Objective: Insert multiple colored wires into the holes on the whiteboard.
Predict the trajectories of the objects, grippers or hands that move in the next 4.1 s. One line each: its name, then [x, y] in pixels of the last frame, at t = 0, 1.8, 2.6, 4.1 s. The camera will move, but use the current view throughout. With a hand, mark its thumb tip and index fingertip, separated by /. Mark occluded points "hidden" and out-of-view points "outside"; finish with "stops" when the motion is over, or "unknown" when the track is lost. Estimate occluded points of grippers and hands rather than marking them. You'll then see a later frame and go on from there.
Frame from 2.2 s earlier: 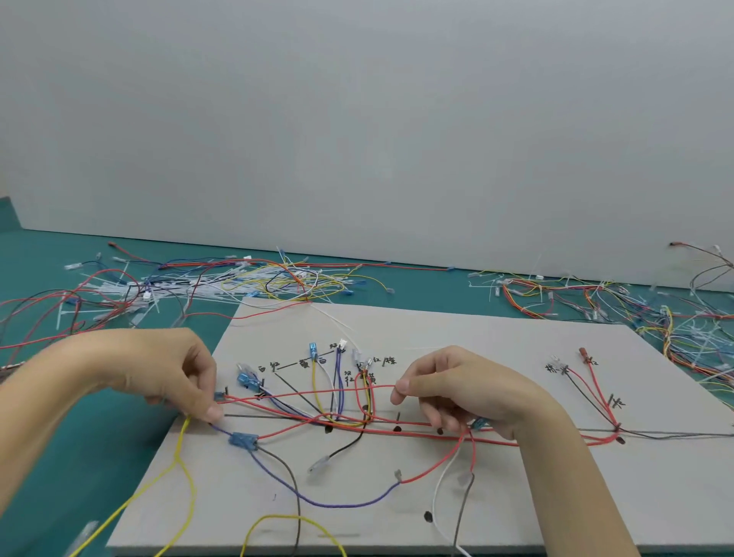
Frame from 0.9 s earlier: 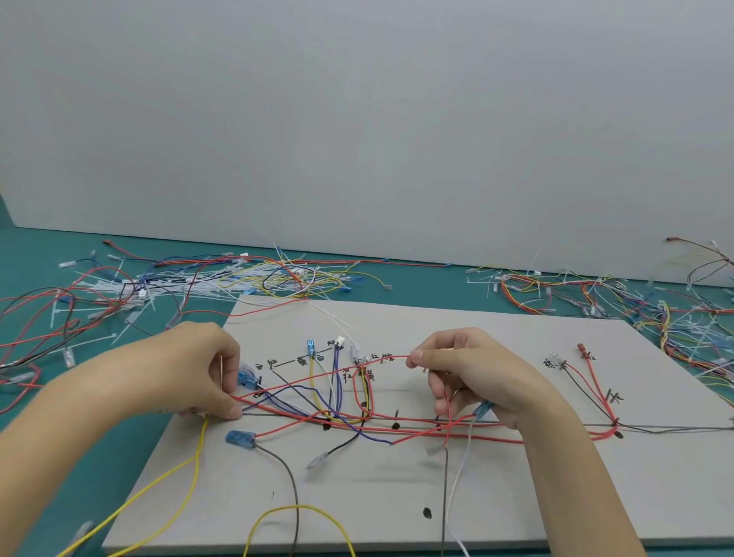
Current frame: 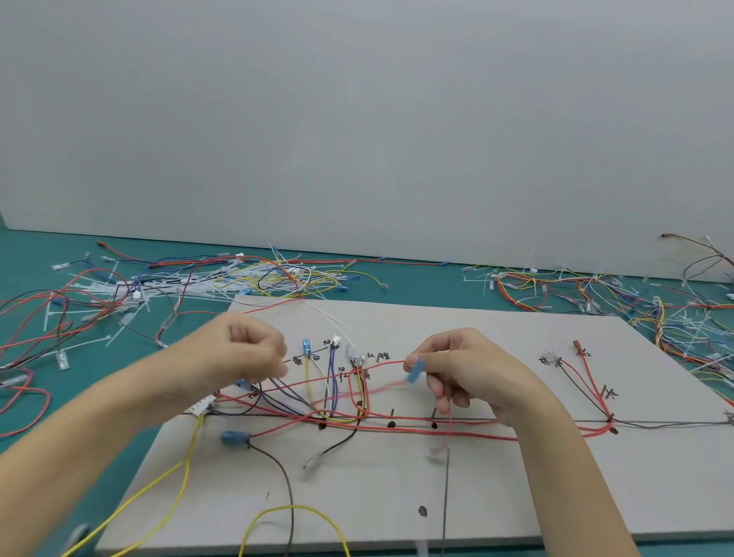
multicolored wire harness with connectors: [344, 372] [336, 329] [336, 372] [345, 359]
left hand: [289, 374]/[242, 370] [243, 401]/[235, 401] [219, 409]/[209, 396] [295, 413]/[213, 391]
right hand: [409, 359]/[406, 371] [411, 306]/[408, 311] [412, 350]/[421, 362] [444, 335]/[424, 323]

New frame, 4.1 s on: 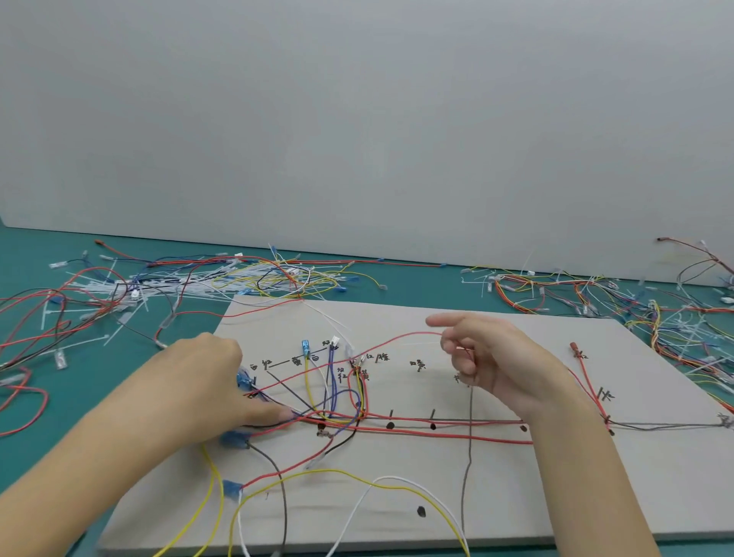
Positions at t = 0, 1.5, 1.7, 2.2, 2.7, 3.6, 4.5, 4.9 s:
multicolored wire harness with connectors: [344, 359] [353, 435] [384, 397] [346, 375] [341, 376] [342, 376] [339, 381] [343, 392]
left hand: [294, 414]/[212, 391] [308, 375]/[285, 364] [414, 402]/[406, 403] [345, 309]/[375, 355] [306, 280]/[282, 317] [318, 303]/[318, 326] [305, 306]/[309, 331] [361, 364]/[356, 343]
right hand: [443, 337]/[423, 325] [416, 319]/[411, 292] [396, 316]/[400, 288] [440, 346]/[445, 316] [444, 346]/[443, 318] [395, 309]/[404, 288] [382, 361]/[383, 374] [363, 357]/[366, 365]

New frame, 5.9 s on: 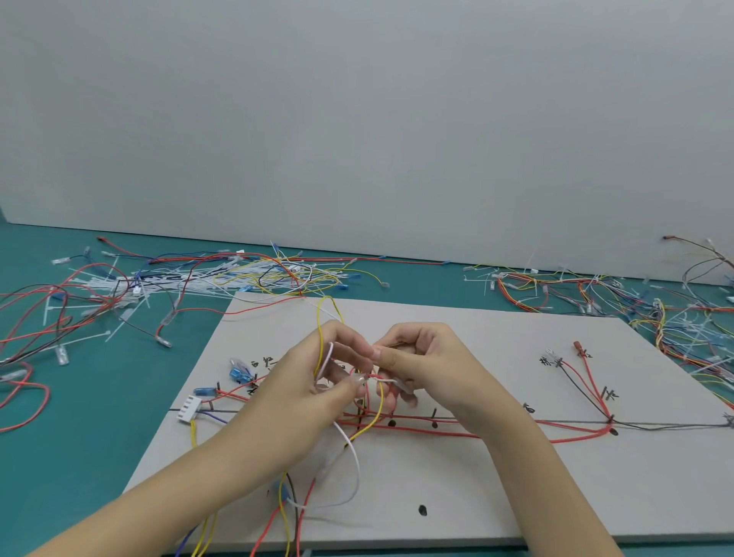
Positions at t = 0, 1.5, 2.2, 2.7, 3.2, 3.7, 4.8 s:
left hand: [361, 381]/[375, 356] [367, 365]/[368, 364] [393, 382]/[385, 360] [380, 391]/[381, 383] [319, 307]/[325, 301] [280, 306]/[283, 307] [316, 308]/[314, 322]
right hand: [365, 352]/[370, 364] [381, 346]/[382, 373] [361, 389]/[366, 394] [360, 400]/[364, 410] [355, 414]/[360, 421] [357, 398]/[365, 406] [363, 397]/[364, 389]

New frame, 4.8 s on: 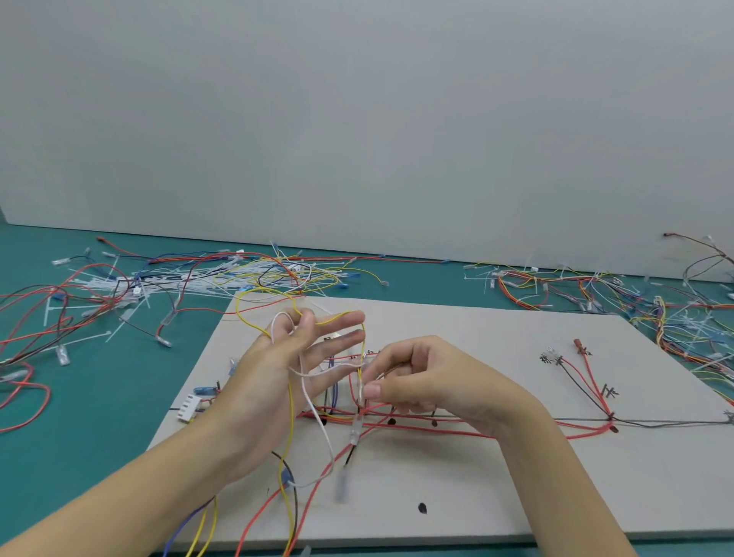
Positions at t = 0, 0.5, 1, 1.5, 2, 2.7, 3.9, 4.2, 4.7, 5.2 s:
multicolored wire harness with connectors: [344, 396] [320, 397] [353, 348] [348, 355] [345, 356] [344, 368] [373, 394] [373, 413] [381, 415] [440, 415]
left hand: [315, 307]/[312, 321] [328, 326]/[348, 336] [327, 398]/[322, 419] [208, 422]/[220, 383] [215, 414]/[233, 396] [235, 404]/[234, 397] [329, 397]/[336, 400] [328, 414]/[338, 415] [368, 422]/[385, 422] [426, 421]/[435, 419]
right hand: [362, 396]/[364, 388] [379, 349]/[376, 384] [415, 359]/[403, 350] [442, 332]/[446, 317] [405, 343]/[394, 331] [435, 350]/[434, 360] [450, 396]/[445, 406] [455, 412]/[454, 423] [465, 407]/[472, 407] [482, 394]/[478, 374]

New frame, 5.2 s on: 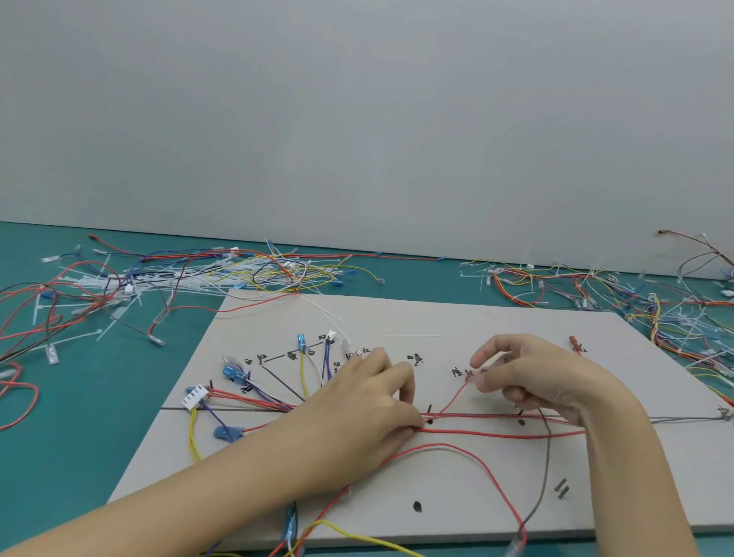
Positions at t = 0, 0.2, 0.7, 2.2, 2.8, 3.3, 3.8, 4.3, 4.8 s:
multicolored wire harness with connectors: [436, 413] [444, 414] [441, 412] [400, 402] [424, 410] [441, 412] [442, 403] [426, 390] [360, 378]
left hand: [422, 419]/[430, 417] [430, 416]/[442, 415] [424, 411]/[439, 416] [401, 384]/[413, 389] [428, 407]/[431, 408] [442, 413]/[440, 413] [434, 404]/[434, 398] [443, 405]/[429, 401] [379, 306]/[387, 322]
right hand: [478, 391]/[474, 372] [484, 388]/[487, 388] [489, 358]/[474, 361] [411, 386]/[414, 384] [447, 415]/[414, 401] [473, 422]/[463, 400] [456, 339]/[446, 347] [430, 331]/[406, 326] [401, 340]/[394, 333]

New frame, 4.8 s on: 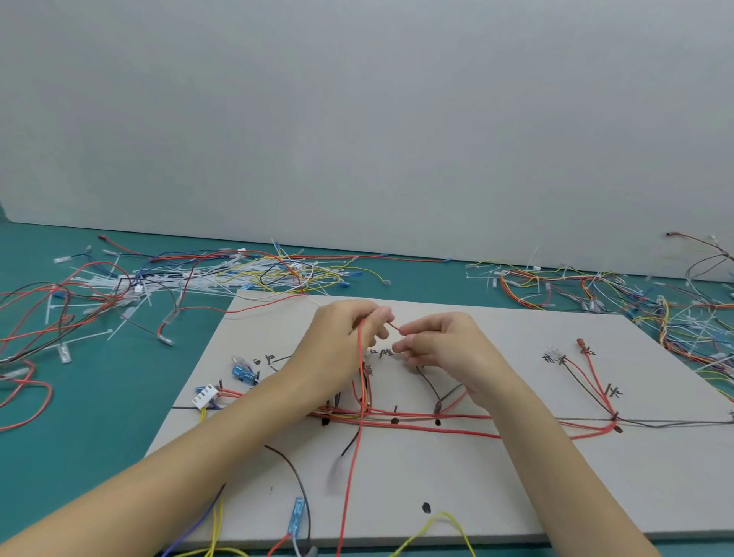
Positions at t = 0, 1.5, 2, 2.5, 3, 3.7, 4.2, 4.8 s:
multicolored wire harness with connectors: [367, 379] [353, 374] [390, 399] [382, 401] [396, 410] [417, 399] [442, 414] [448, 408]
left hand: [386, 307]/[394, 323] [391, 357]/[370, 377] [412, 390]/[397, 398] [385, 397]/[396, 393] [390, 353]/[398, 349] [394, 354]/[389, 349] [439, 401]/[445, 401] [444, 406]/[446, 407]
right hand: [409, 342]/[401, 334] [378, 360]/[367, 364] [406, 368]/[386, 371] [391, 382]/[380, 385] [401, 378]/[396, 390] [433, 409]/[428, 414] [456, 428]/[456, 434] [482, 389]/[491, 382]

